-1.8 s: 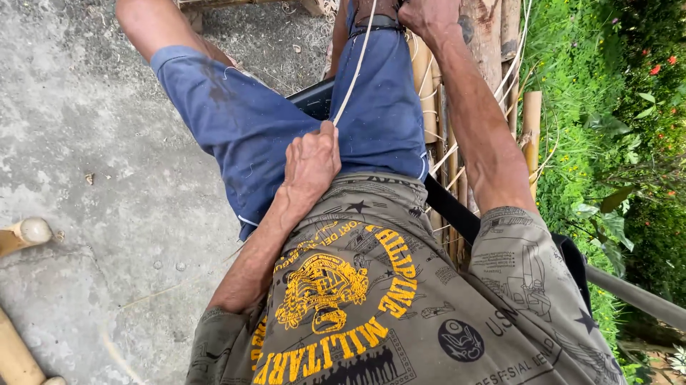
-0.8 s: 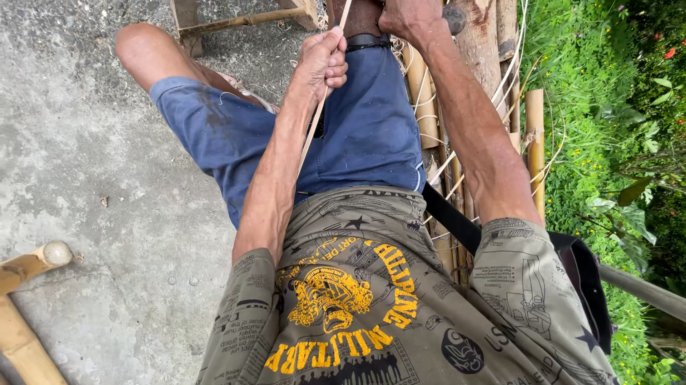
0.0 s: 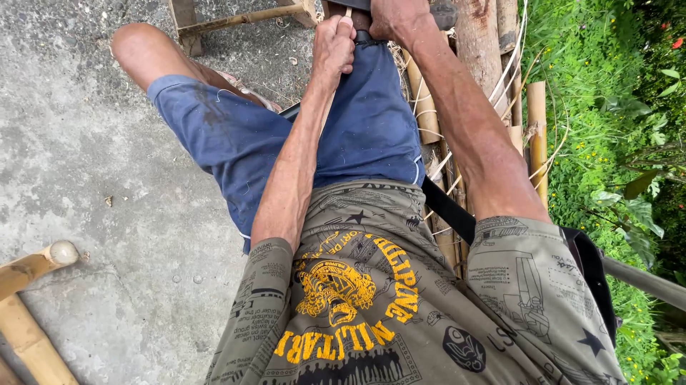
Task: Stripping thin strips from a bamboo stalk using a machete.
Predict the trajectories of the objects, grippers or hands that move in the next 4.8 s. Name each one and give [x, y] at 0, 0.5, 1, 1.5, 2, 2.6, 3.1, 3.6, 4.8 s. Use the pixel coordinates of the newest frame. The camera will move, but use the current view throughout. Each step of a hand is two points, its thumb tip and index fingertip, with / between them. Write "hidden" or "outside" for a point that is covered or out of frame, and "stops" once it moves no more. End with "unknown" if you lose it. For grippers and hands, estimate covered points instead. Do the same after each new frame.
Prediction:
thin pale bamboo strip: [348, 14] [345, 24] [340, 31] [341, 30] [337, 44] [339, 80] [322, 115] [309, 97] [346, 25]
machete with dark handle: [360, 4] [356, 9] [355, 14] [358, 6] [435, 5] [360, 7] [378, 0] [439, 25] [357, 8]
left hand: [346, 19]/[351, 37] [343, 27]/[344, 40] [338, 42]/[338, 51] [340, 43]/[342, 53] [337, 64]/[340, 73] [337, 106]/[340, 116] [315, 151]/[317, 165] [301, 114]/[302, 130] [346, 34]/[354, 51]

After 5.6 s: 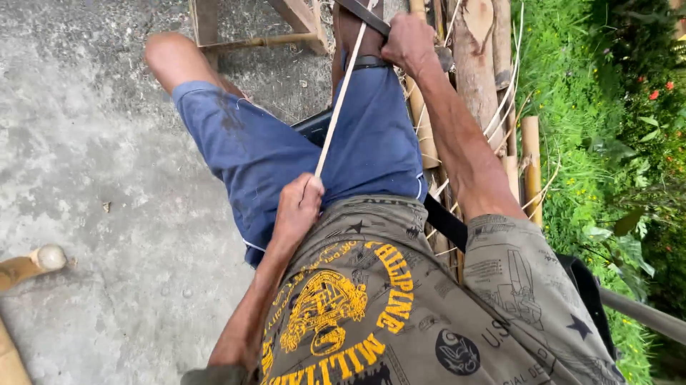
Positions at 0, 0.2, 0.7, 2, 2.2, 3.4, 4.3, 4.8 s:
thin pale bamboo strip: [328, 139] [331, 124] [358, 109] outside [357, 13] [349, 27] [355, 20] [358, 29]
machete with dark handle: [370, 18] [390, 12] hidden [359, 10] [365, 0] [354, 5] [356, 4] [355, 12]
left hand: [315, 171]/[319, 186] [322, 155]/[318, 164] [348, 138]/[339, 146] [352, 20]/[358, 37] [354, 18]/[361, 36] [345, 43]/[340, 59] [350, 30]/[342, 46] [356, 39]/[350, 51]

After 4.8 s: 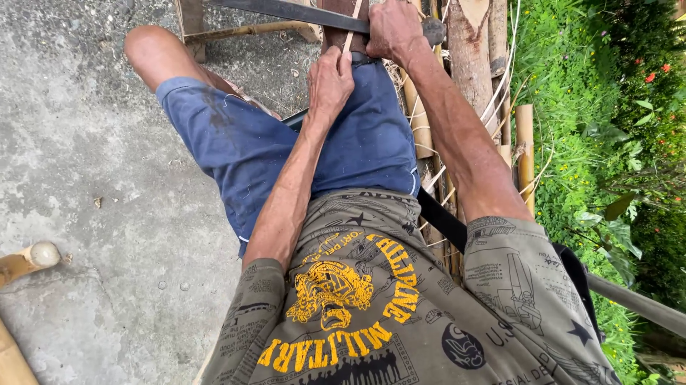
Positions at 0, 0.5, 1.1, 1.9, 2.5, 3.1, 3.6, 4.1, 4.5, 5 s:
thin pale bamboo strip: [348, 41] [346, 48] [336, 92] [344, 33] [345, 42] [341, 57] [329, 75] [321, 77] [349, 27] [346, 47]
machete with dark handle: [345, 22] [350, 22] [375, 18] [350, 15] [352, 20] [359, 17] outside [374, 6] [355, 12] [357, 16]
left hand: [347, 50]/[341, 62] [346, 70]/[340, 78] [330, 127]/[321, 134] [341, 47]/[338, 55] [343, 54]/[339, 62] [338, 80]/[332, 88] [319, 118]/[312, 121] [310, 108]/[306, 114] [348, 38]/[342, 46] [343, 62]/[337, 69]
right hand: [373, 41]/[380, 19] [374, 37]/[381, 24] [374, 37]/[379, 23] [383, 31]/[389, 17] [382, 37]/[385, 17] [381, 36]/[387, 18] [385, 18]/[390, 6] [385, 21]/[388, 9] [378, 27]/[384, 11] [381, 31]/[386, 18]

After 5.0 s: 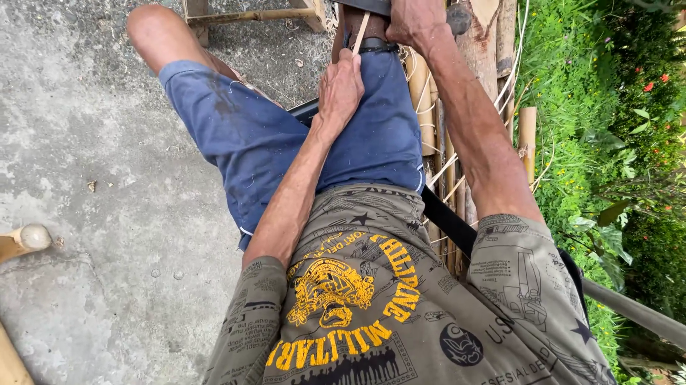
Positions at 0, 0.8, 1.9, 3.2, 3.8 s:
thin pale bamboo strip: [360, 37] [353, 66] [321, 132] [307, 126] [327, 105]
machete with dark handle: [372, 5] [375, 4] [356, 13] hidden hidden
left hand: [356, 52]/[350, 60] [348, 94]/[339, 100] [309, 170]/[302, 179] [290, 153]/[287, 176] [317, 130]/[311, 146]

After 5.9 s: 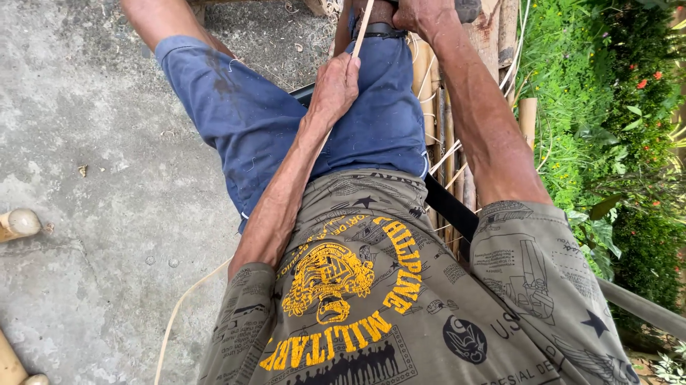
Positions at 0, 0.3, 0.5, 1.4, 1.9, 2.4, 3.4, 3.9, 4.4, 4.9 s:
thin pale bamboo strip: [360, 38] [352, 56] [349, 74] [337, 92] [358, 8] [359, 10] [353, 54] [329, 87] [299, 144] [327, 97]
machete with dark handle: hidden [466, 3] outside outside outside hidden hidden outside outside outside
left hand: [357, 56]/[351, 69] [349, 81]/[342, 93] [343, 102]/[336, 115] [327, 122]/[322, 133] [356, 19]/[349, 36] [355, 27]/[352, 52] [348, 73]/[342, 90] [317, 133]/[312, 149] [279, 207]/[278, 218] [314, 141]/[305, 153]

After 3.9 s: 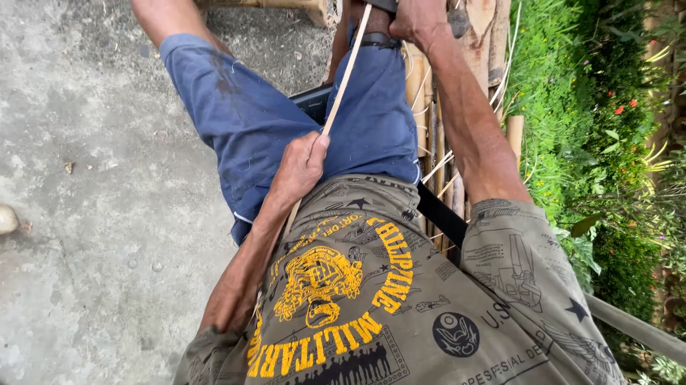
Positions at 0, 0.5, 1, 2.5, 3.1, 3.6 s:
thin pale bamboo strip: [336, 105] [305, 157] [335, 113] [361, 131] [353, 124] [355, 147]
machete with dark handle: [384, 4] outside [440, 16] [478, 22] [470, 23] [465, 21]
left hand: [322, 147]/[317, 162] [283, 217]/[280, 229] [321, 154]/[311, 165] [339, 173]/[324, 183] [324, 160]/[315, 181] [336, 182]/[319, 194]
right hand: [402, 33]/[410, 23] [415, 24]/[419, 20] [413, 33]/[417, 40] outside outside/[462, 20] outside

